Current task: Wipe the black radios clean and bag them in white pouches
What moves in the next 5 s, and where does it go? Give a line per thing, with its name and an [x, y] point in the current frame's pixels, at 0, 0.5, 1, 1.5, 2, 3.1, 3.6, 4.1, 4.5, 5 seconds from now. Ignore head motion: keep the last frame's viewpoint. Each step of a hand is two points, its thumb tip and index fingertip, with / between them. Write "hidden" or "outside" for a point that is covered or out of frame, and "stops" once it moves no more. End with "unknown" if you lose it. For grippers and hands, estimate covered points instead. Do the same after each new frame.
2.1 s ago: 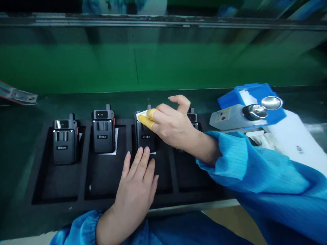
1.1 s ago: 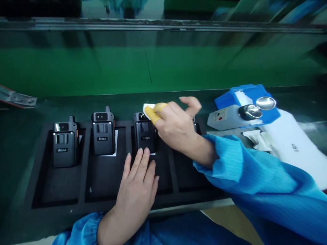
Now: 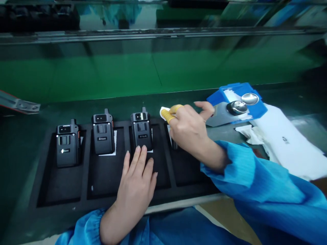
small white cleaning wipe: [164, 112] [148, 134] [151, 134] [157, 128] [158, 118] [249, 107] [192, 122] [143, 136] [146, 119] [97, 118]
left hand: [153, 170]/[153, 159] [153, 171]/[152, 159] [153, 171]/[152, 159] [153, 171]/[152, 160] [153, 170]/[152, 161] [153, 171]/[153, 162] [140, 193]/[140, 183] [154, 177]/[147, 158] [134, 177]/[131, 160] [116, 171]/[112, 155]
right hand: [172, 116]/[167, 122] [155, 140]/[153, 146] [161, 141]/[161, 150] [167, 136]/[164, 141] [166, 122]/[163, 127] [261, 117]/[257, 124] unknown

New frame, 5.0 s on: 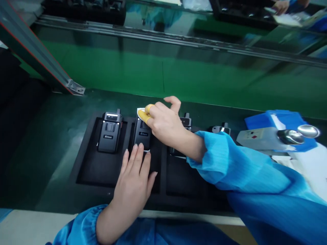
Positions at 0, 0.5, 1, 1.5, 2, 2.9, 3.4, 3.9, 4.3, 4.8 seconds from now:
small white cleaning wipe: [141, 112] [143, 113] [145, 114] [142, 109] [154, 113] [155, 111] [147, 102] [144, 111] [144, 109] [160, 119]
right hand: [149, 115]/[145, 121] [152, 115]/[146, 120] [152, 117]/[150, 122] [151, 114]/[148, 118] [163, 120]/[163, 129] [163, 114]/[161, 121] [153, 106]/[151, 114] [152, 116]/[149, 121] [153, 112]/[151, 119] [167, 125]/[163, 129]

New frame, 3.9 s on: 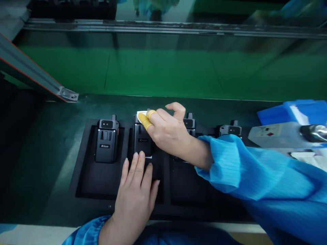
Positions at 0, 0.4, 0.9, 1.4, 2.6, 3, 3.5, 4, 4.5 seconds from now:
small white cleaning wipe: [141, 116] [141, 113] [159, 123] [150, 141] [177, 142] [250, 167] outside [231, 137] [140, 140]
left hand: [154, 177]/[152, 164] [154, 178]/[152, 164] [155, 179]/[153, 164] [155, 180]/[152, 165] [154, 184]/[154, 172] [158, 186]/[163, 183] [174, 192]/[179, 192] [149, 186]/[153, 176] [150, 177]/[148, 161]
right hand: [150, 121]/[148, 125] [151, 116]/[149, 123] [167, 130]/[163, 133] [155, 147]/[154, 151] [187, 151]/[180, 155] [253, 175]/[247, 162] outside unknown

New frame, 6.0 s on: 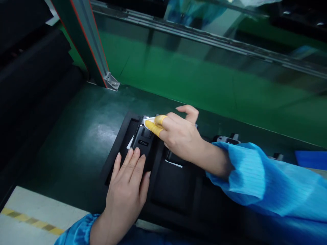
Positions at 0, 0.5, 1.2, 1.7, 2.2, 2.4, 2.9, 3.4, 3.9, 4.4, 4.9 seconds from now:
small white cleaning wipe: [148, 122] [152, 117] [147, 121] [166, 114] [149, 108] [141, 115] [147, 118] [156, 118] [152, 123] [171, 116] [139, 113]
right hand: [158, 124]/[154, 128] [160, 122]/[158, 128] [156, 123]/[151, 126] [173, 119]/[170, 127] [154, 110]/[154, 118] [149, 114]/[150, 121] [156, 120]/[154, 128] [168, 121]/[163, 128] [161, 126]/[161, 133] [182, 119]/[177, 126] [147, 113]/[147, 124]

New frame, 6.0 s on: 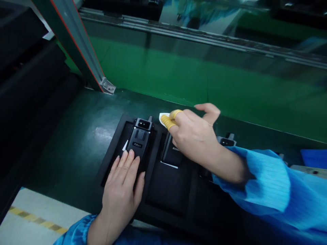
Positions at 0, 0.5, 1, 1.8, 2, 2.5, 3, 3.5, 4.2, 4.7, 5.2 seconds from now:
small white cleaning wipe: [163, 118] [146, 125] [161, 126] [146, 119] [155, 123] [132, 143] [137, 144] [138, 145] [174, 193] [170, 189] [171, 192]
left hand: [139, 172]/[140, 157] [139, 172]/[140, 158] [139, 172]/[140, 158] [139, 171]/[140, 158] [140, 172]/[140, 159] [139, 174]/[138, 160] [140, 174]/[138, 160] [139, 175]/[140, 161] [139, 175]/[141, 161] [139, 175]/[139, 162] [140, 173]/[134, 153]
right hand: [172, 122]/[170, 132] [157, 127]/[157, 136] [172, 126]/[171, 136] [155, 125]/[153, 132] [165, 127]/[163, 135] [141, 150]/[144, 154] [144, 151]/[145, 155] [145, 151]/[143, 154] [193, 203]/[181, 209] [188, 203]/[176, 203] [190, 207]/[176, 204]

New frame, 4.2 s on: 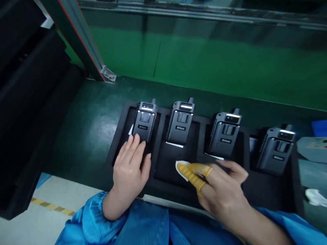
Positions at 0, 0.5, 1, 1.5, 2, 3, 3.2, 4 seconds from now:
small white cleaning wipe: [181, 168] [177, 165] [178, 167] [180, 169] [167, 144] [146, 104] [146, 106] [151, 108]
left hand: [147, 155]/[148, 141] [147, 154]/[146, 142] [148, 151]/[141, 133] [149, 139]/[143, 126] stops

